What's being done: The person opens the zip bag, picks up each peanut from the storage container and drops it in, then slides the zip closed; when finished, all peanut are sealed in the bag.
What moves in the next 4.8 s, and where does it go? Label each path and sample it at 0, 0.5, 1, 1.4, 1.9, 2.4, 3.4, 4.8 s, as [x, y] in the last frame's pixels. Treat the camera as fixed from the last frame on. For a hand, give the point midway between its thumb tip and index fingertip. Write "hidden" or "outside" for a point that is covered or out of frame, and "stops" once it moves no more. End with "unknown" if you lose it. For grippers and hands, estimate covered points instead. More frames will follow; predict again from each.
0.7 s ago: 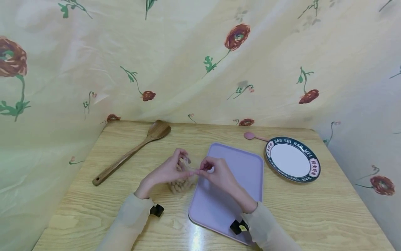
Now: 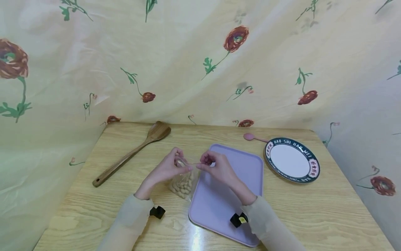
right hand: [205, 164] [200, 160] stops

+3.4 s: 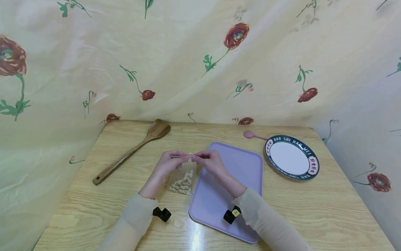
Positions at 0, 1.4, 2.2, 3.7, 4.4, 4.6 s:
left hand: [195, 157] [195, 156] [195, 157] [193, 160] [187, 157] [186, 156]

